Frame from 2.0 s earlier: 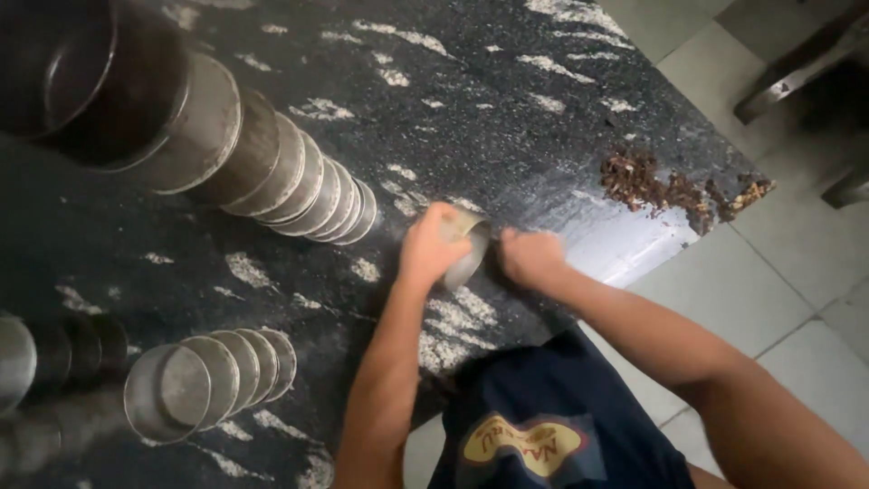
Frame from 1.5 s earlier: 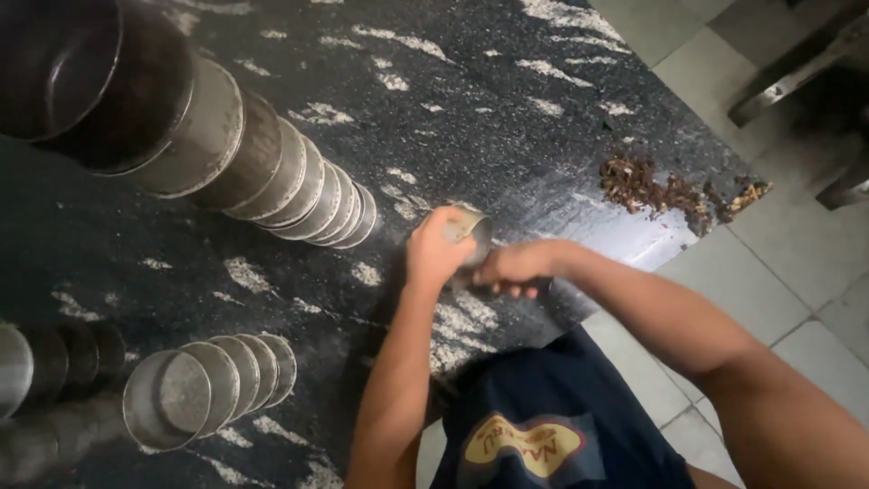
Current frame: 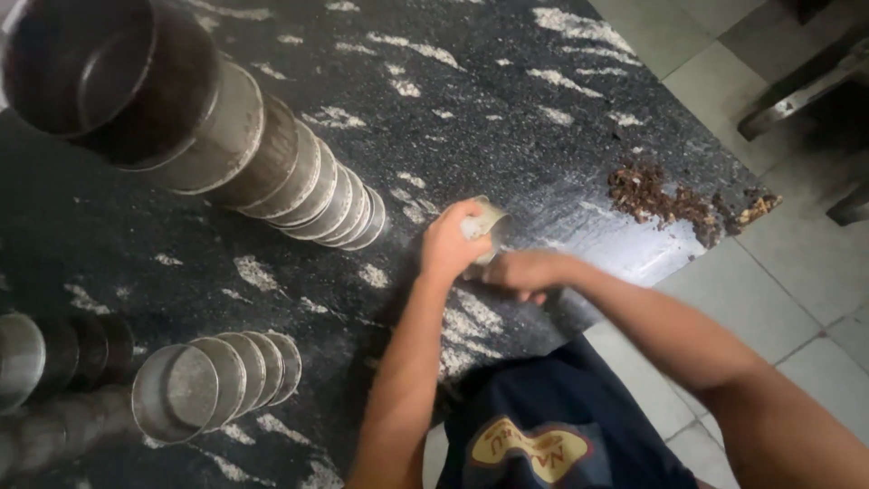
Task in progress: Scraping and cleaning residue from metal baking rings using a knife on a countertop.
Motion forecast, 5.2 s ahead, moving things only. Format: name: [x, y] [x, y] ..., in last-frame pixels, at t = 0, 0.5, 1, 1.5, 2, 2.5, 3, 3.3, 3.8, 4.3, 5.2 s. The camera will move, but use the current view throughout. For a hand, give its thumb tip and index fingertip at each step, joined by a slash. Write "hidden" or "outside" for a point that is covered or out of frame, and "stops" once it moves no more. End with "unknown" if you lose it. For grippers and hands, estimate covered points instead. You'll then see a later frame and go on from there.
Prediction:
small round metal baking tin: [481, 235] [472, 243] [476, 243] [475, 238] [477, 247] [477, 240] [473, 247] [481, 242] [483, 238] [485, 239] [478, 252]
black-handled knife: [492, 276] [489, 275] [503, 247] [498, 283] [504, 253] [492, 288] [502, 252] [511, 246] [508, 273] [503, 283] [487, 298]
left hand: [488, 240]/[479, 212] [480, 236]/[470, 217] [478, 237]/[467, 213] [480, 240]/[464, 206] [480, 245]/[464, 223] [480, 243]/[464, 219] [479, 247]/[463, 223] [486, 243]/[471, 222] [491, 235]/[479, 212] [495, 232]/[482, 208] [485, 247]/[472, 226]
right hand: [490, 275]/[495, 286] [502, 267]/[514, 258] [497, 279]/[497, 281] [490, 274]/[487, 282] [504, 255]/[511, 278] [500, 283]/[503, 291] [506, 248]/[521, 249] [511, 259]/[506, 272] [508, 284]/[498, 272] [504, 283]/[516, 298] [503, 294]/[504, 292]

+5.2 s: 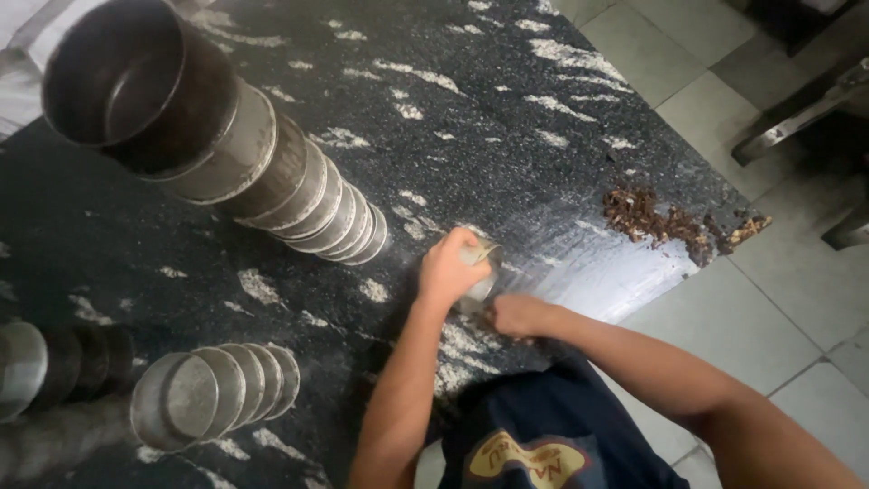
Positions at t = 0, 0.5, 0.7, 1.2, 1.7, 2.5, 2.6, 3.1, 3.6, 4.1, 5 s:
black-handled knife: [486, 314] [504, 274] [504, 302] [488, 298] [506, 271] [498, 300] [490, 314] [499, 282] [489, 285] [484, 304] [498, 280]
left hand: [485, 261]/[473, 241] [488, 268]/[475, 236] [485, 275]/[472, 240] [483, 261]/[467, 237] [485, 262]/[472, 234] [487, 251]/[477, 231] [492, 250]/[483, 231] [493, 252]/[486, 231] [475, 279]/[460, 250] [472, 265]/[457, 239] [477, 271]/[468, 246]
right hand: [502, 310]/[503, 308] [507, 280]/[512, 292] [484, 302]/[498, 318] [498, 296]/[504, 298] [505, 301]/[493, 299] [503, 290]/[517, 295] [492, 311]/[497, 323] [507, 279]/[515, 281] [487, 301]/[491, 313] [492, 296]/[501, 301] [500, 280]/[516, 284]

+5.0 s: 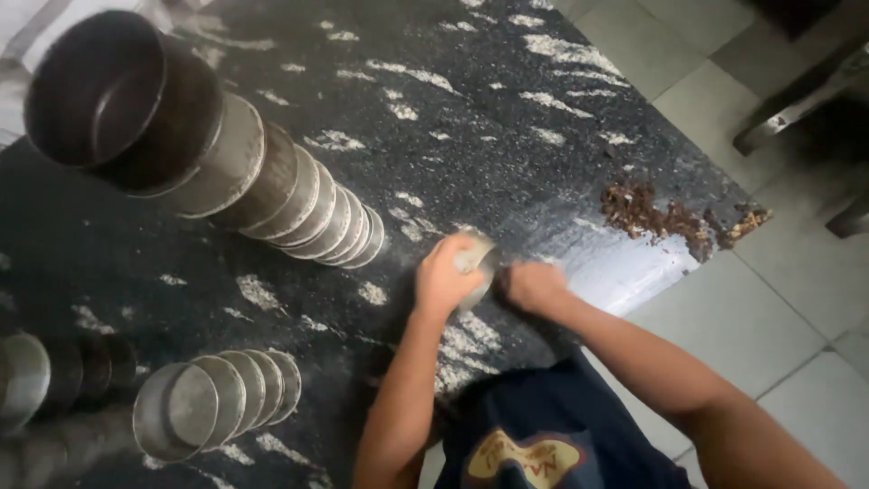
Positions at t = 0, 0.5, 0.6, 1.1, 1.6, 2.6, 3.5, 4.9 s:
small round metal baking tin: [475, 268] [479, 260] [478, 261] [474, 254] [453, 255] [458, 239] [470, 261] [490, 271]
black-handled knife: [500, 277] [496, 306] [513, 267] [509, 311] [501, 312] [510, 303] [568, 254] [524, 283]
left hand: [478, 269]/[468, 244] [484, 267]/[471, 243] [481, 267]/[471, 241] [474, 257]/[463, 232] [437, 244]/[421, 232] [462, 256]/[441, 232] [464, 298]/[459, 265] [465, 292]/[447, 257]
right hand: [502, 277]/[518, 280] [484, 305]/[505, 325] [507, 281]/[518, 287] [482, 300]/[494, 317] [531, 334]/[502, 292] [519, 314]/[512, 283] [565, 278]/[565, 272] [514, 298]/[504, 251]

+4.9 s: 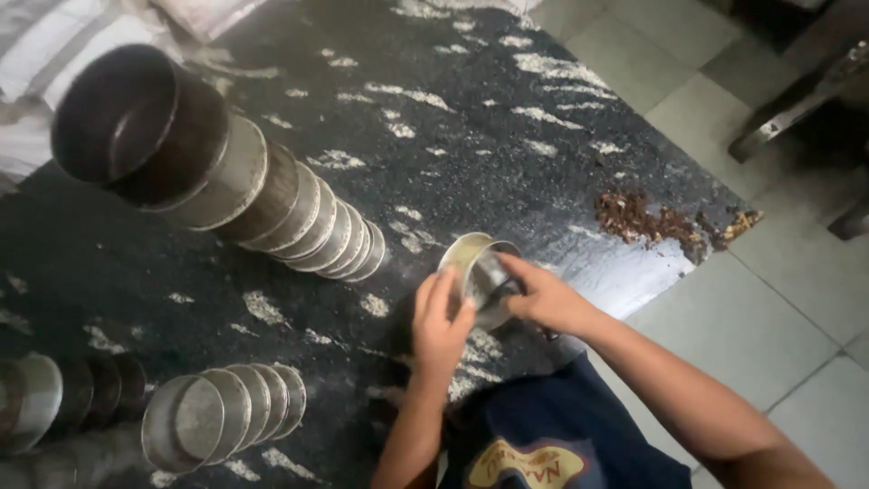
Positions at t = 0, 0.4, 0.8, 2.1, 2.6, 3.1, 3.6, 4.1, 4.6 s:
small round metal baking tin: [481, 278] [477, 282] [478, 287] [484, 298] [490, 305] [491, 310] [482, 309] [480, 301] [474, 294]
black-handled knife: [516, 289] [517, 301] [526, 307] [529, 322] [514, 329] [505, 339] [505, 326] [523, 319] [508, 315]
left hand: [457, 300]/[440, 267] [460, 302]/[441, 268] [464, 308]/[445, 277] [469, 309]/[452, 283] [472, 312]/[457, 282] [474, 309]/[461, 280] [469, 305]/[456, 276] [470, 312]/[450, 278] [463, 293]/[454, 271]
right hand: [506, 304]/[495, 259] [507, 309]/[494, 262] [511, 311]/[493, 268] [515, 317]/[496, 282] [515, 338]/[501, 290] [506, 350]/[482, 301] [505, 345]/[477, 298] [514, 329]/[500, 283] [531, 338]/[526, 333]

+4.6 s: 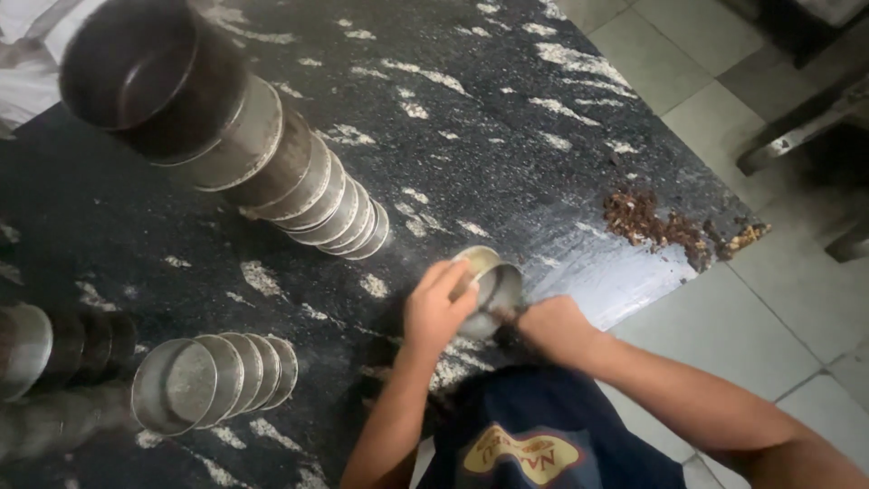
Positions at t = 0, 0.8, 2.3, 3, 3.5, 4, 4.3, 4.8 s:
small round metal baking tin: [485, 291] [469, 288] [492, 299] [497, 319] [496, 296] [500, 297] [499, 292] [466, 251]
black-handled knife: [512, 316] [566, 337] [518, 325] [512, 336] [532, 324] [533, 324] [533, 325] [522, 328]
left hand: [474, 289]/[467, 266] [469, 326]/[475, 291] [490, 310]/[473, 266] [496, 310]/[485, 271] [490, 312]/[474, 275] [488, 311]/[475, 278] [492, 299]/[487, 267] [460, 273]/[436, 247]
right hand: [532, 342]/[528, 336] [562, 308]/[545, 319] [498, 309]/[489, 311] [496, 335]/[490, 332] [512, 299]/[507, 309] [519, 297]/[510, 291] [522, 341]/[507, 325] [536, 364]/[515, 321]

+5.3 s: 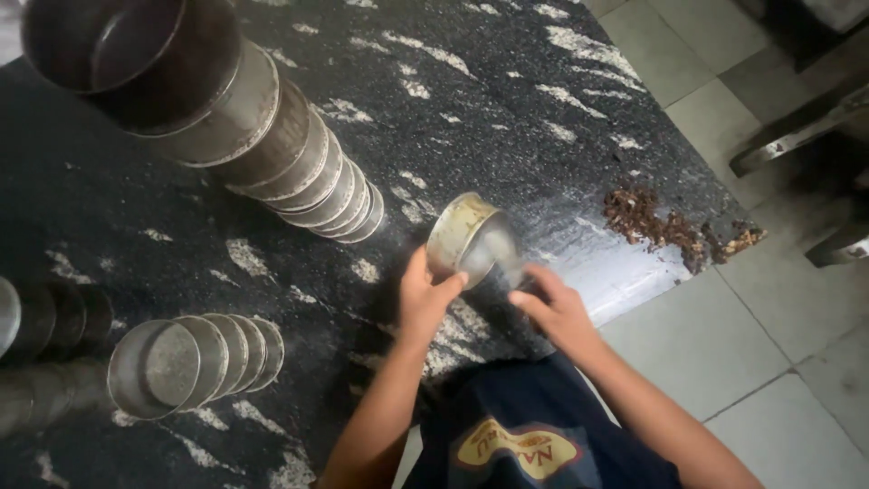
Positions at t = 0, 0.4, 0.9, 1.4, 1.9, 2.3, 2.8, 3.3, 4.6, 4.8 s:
small round metal baking tin: [472, 244] [470, 239] [456, 222] [441, 220] [418, 216] [439, 218] [449, 255] [405, 280] [453, 252] [461, 240]
black-handled knife: [523, 283] [523, 243] [487, 253] [498, 277] [526, 271] [503, 279] [499, 289] [521, 290] [519, 292] [502, 253]
left hand: [464, 275]/[447, 238] [456, 272]/[432, 223] [454, 259]/[431, 222] [445, 265]/[411, 225] [394, 250]/[382, 223] [412, 254]/[395, 224] [418, 258]/[399, 222] [398, 265]/[377, 247] [463, 241]/[454, 213] [476, 216]/[470, 196]
right hand: [521, 295]/[526, 268] [530, 272]/[525, 243] [495, 284]/[493, 246] [508, 311]/[479, 274] [525, 304]/[528, 284] [505, 292]/[498, 276] [492, 310]/[489, 274] [529, 315]/[536, 289] [532, 311]/[540, 295] [505, 279]/[497, 240]

